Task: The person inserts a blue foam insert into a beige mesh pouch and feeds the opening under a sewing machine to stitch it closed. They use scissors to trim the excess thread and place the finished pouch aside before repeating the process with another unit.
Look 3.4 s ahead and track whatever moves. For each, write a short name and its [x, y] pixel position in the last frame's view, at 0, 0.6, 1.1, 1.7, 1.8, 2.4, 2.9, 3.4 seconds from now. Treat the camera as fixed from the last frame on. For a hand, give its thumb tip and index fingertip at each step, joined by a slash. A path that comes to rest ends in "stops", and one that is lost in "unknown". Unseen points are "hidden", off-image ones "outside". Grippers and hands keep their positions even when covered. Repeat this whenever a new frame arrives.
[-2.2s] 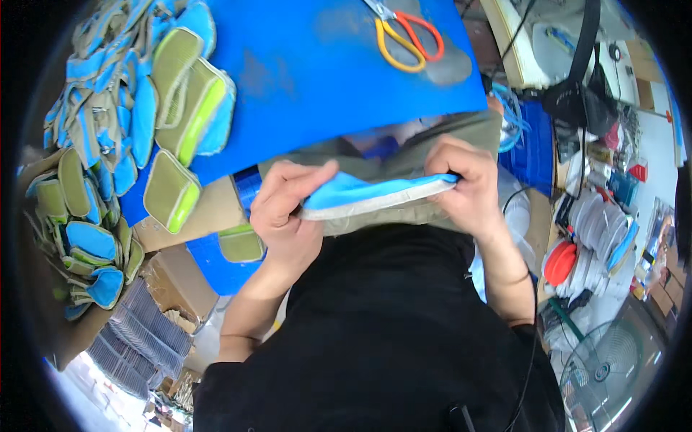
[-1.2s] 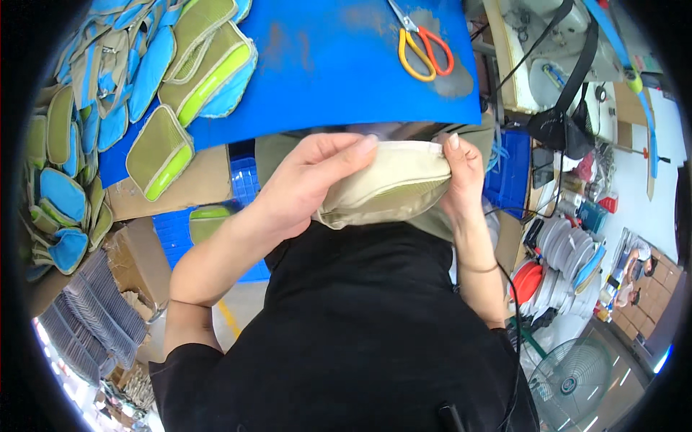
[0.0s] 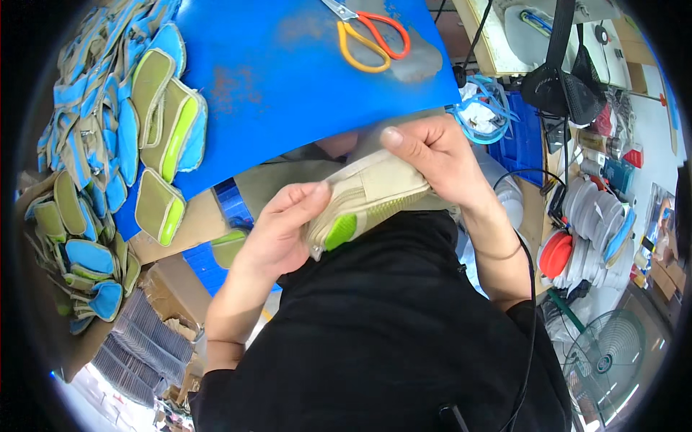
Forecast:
beige and green mesh zipper pouch: [368, 198] [326, 176] [331, 171] [329, 170] [326, 168] [340, 171] [358, 170] [317, 165]
left hand: [318, 181]/[354, 187] [295, 169]/[331, 170] [285, 163]/[325, 147] [341, 151]/[346, 148] [353, 140]/[345, 138] [293, 165]/[322, 156] [305, 135]/[346, 128] [248, 139]/[278, 129]
right hand: [383, 134]/[388, 169] [360, 125]/[387, 156] [383, 101]/[365, 137] [329, 115]/[340, 111] [322, 119]/[333, 113] [409, 100]/[409, 119] [426, 88]/[410, 95] [413, 95]/[385, 98]

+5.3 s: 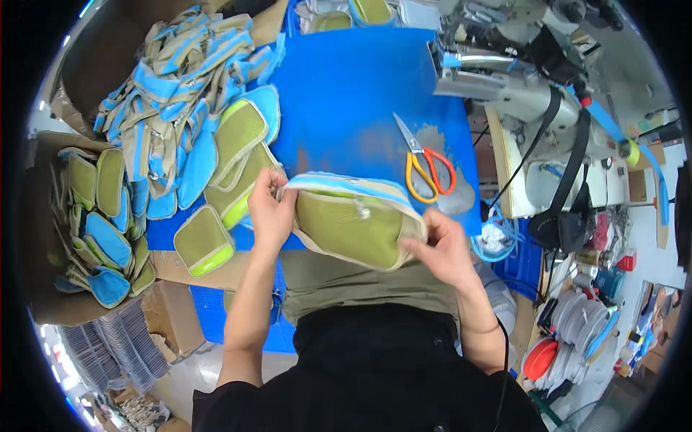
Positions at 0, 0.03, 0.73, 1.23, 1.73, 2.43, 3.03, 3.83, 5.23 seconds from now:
beige and green mesh zipper pouch: [353, 221] [354, 215] [367, 5] stops
scissors with red and yellow handles: [423, 161] [423, 161] [418, 160] [446, 199] [502, 184] [500, 176] [460, 173] [458, 168] [411, 192]
left hand: [294, 185]/[286, 188] [295, 187]/[286, 189] [349, 431]/outside [214, 381]/[203, 379] [442, 77]/[430, 58] [443, 73]/[434, 69] [443, 63]/[433, 59] [393, 53]/[402, 49] [397, 133]/[390, 114]
right hand: [409, 230]/[431, 237] [416, 221]/[438, 232] [421, 198]/[434, 170] [443, 221]/[447, 177] [520, 214]/[494, 130] [513, 195]/[489, 125] [450, 185]/[465, 127] [441, 173]/[473, 122] [416, 222]/[426, 191]

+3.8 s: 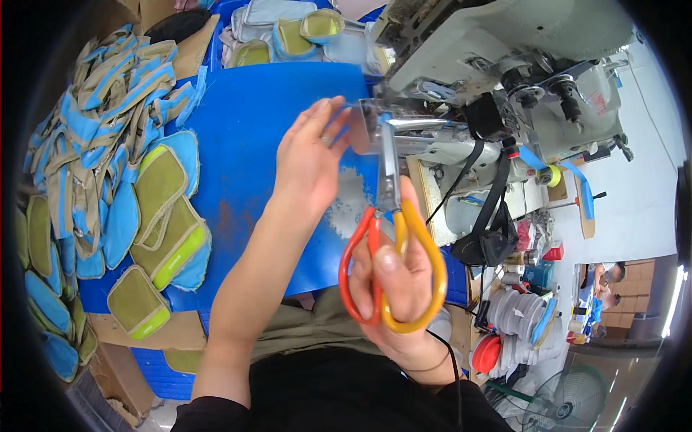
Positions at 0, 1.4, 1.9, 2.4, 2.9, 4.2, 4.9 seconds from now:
scissors with red and yellow handles: [390, 231] [337, 237] [343, 248] [483, 252] [476, 220] [483, 205] [402, 251]
left hand: [323, 105]/[331, 99] [324, 190]/[318, 173] [279, 174]/[266, 157] unknown
right hand: [380, 247]/[403, 182] [343, 265]/[350, 235] [343, 272]/[348, 229] [559, 274]/[466, 229] [552, 233]/[467, 195] [532, 190]/[482, 188] [403, 246]/[390, 235]

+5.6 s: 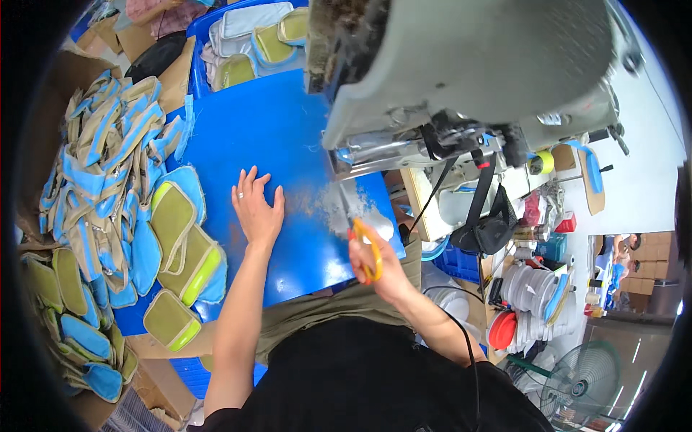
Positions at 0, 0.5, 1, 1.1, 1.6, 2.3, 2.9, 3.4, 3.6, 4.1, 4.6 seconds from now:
scissors with red and yellow handles: [360, 234] [337, 234] [330, 202] [335, 197] [341, 196] stops
blue and beige zipper fabric loop: hidden hidden hidden hidden hidden [88, 158] [68, 226] [271, 308] [272, 298] [292, 256] [295, 276]
left hand: [277, 190]/[266, 177] [278, 192]/[268, 179] [280, 191]/[272, 177] [285, 190]/[276, 177] [259, 234]/[254, 227] [95, 148]/[86, 141] [40, 244]/[50, 220] [170, 256]/[177, 233] [170, 231]/[178, 209] [238, 244]/[280, 227] [269, 256]/[280, 238]
right hand: [352, 243]/[352, 224] [338, 255]/[350, 223] [341, 228]/[344, 197] [345, 223]/[343, 196] [358, 216]/[350, 200] [355, 219]/[349, 206] [311, 249]/[309, 228] [309, 365]/[319, 351] [334, 356]/[342, 346] [318, 290]/[324, 287] [314, 292]/[318, 264]

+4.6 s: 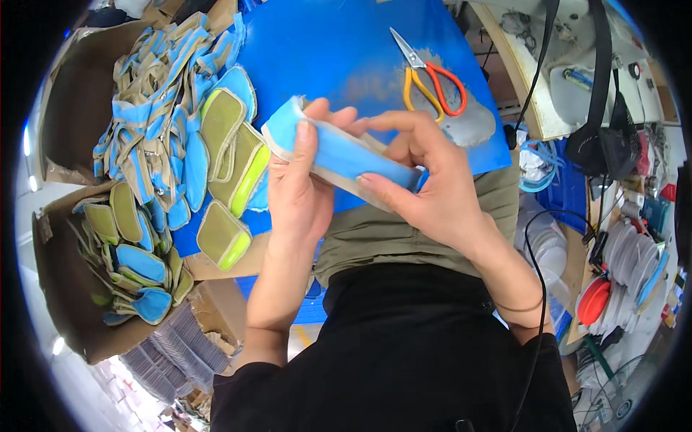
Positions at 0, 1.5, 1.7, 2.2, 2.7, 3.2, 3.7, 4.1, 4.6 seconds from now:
blue and beige zipper fabric loop: [341, 154] [338, 165] [344, 169] [332, 204] [313, 303] [337, 231] [343, 210] [320, 204] [320, 201]
olive mesh panel with lime stripe: [224, 235] [224, 235] [224, 235] [229, 227] [217, 225] [280, 179] [313, 136] [320, 139] [341, 160]
left hand: [301, 125]/[324, 105] [322, 165]/[315, 135] [273, 205]/[270, 192] [214, 229]/[202, 220] [212, 241]/[201, 238] [269, 199]/[260, 191] [327, 172]/[351, 152] [317, 187]/[305, 187] [303, 169]/[281, 166]
right hand: [369, 181]/[375, 136] [382, 173]/[394, 174] [381, 180]/[390, 178] [369, 228]/[358, 227] [349, 314]/[331, 319] [350, 201]/[347, 192] [363, 182]/[366, 168] [366, 184]/[370, 172] [359, 190]/[367, 179]

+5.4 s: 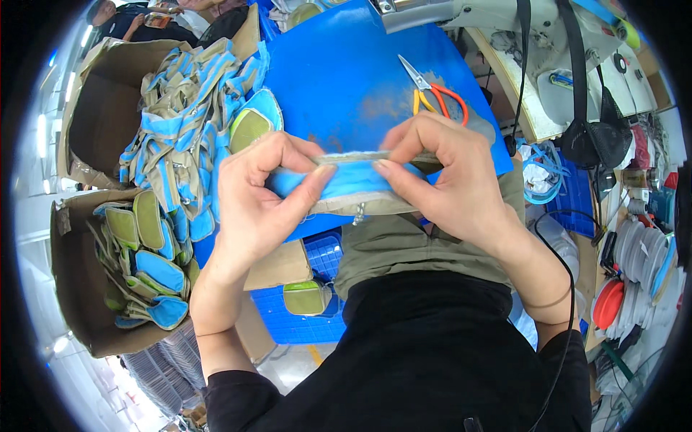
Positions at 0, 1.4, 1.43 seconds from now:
blue and beige zipper fabric loop: [348, 188] [336, 215] [338, 204]
olive mesh panel with lime stripe: [355, 158] [410, 254] [405, 236]
left hand: [326, 172]/[307, 178] [331, 151]/[309, 131] [333, 144]/[314, 124]
right hand: [387, 169]/[404, 161] [384, 186]/[361, 172] [385, 178]/[362, 165]

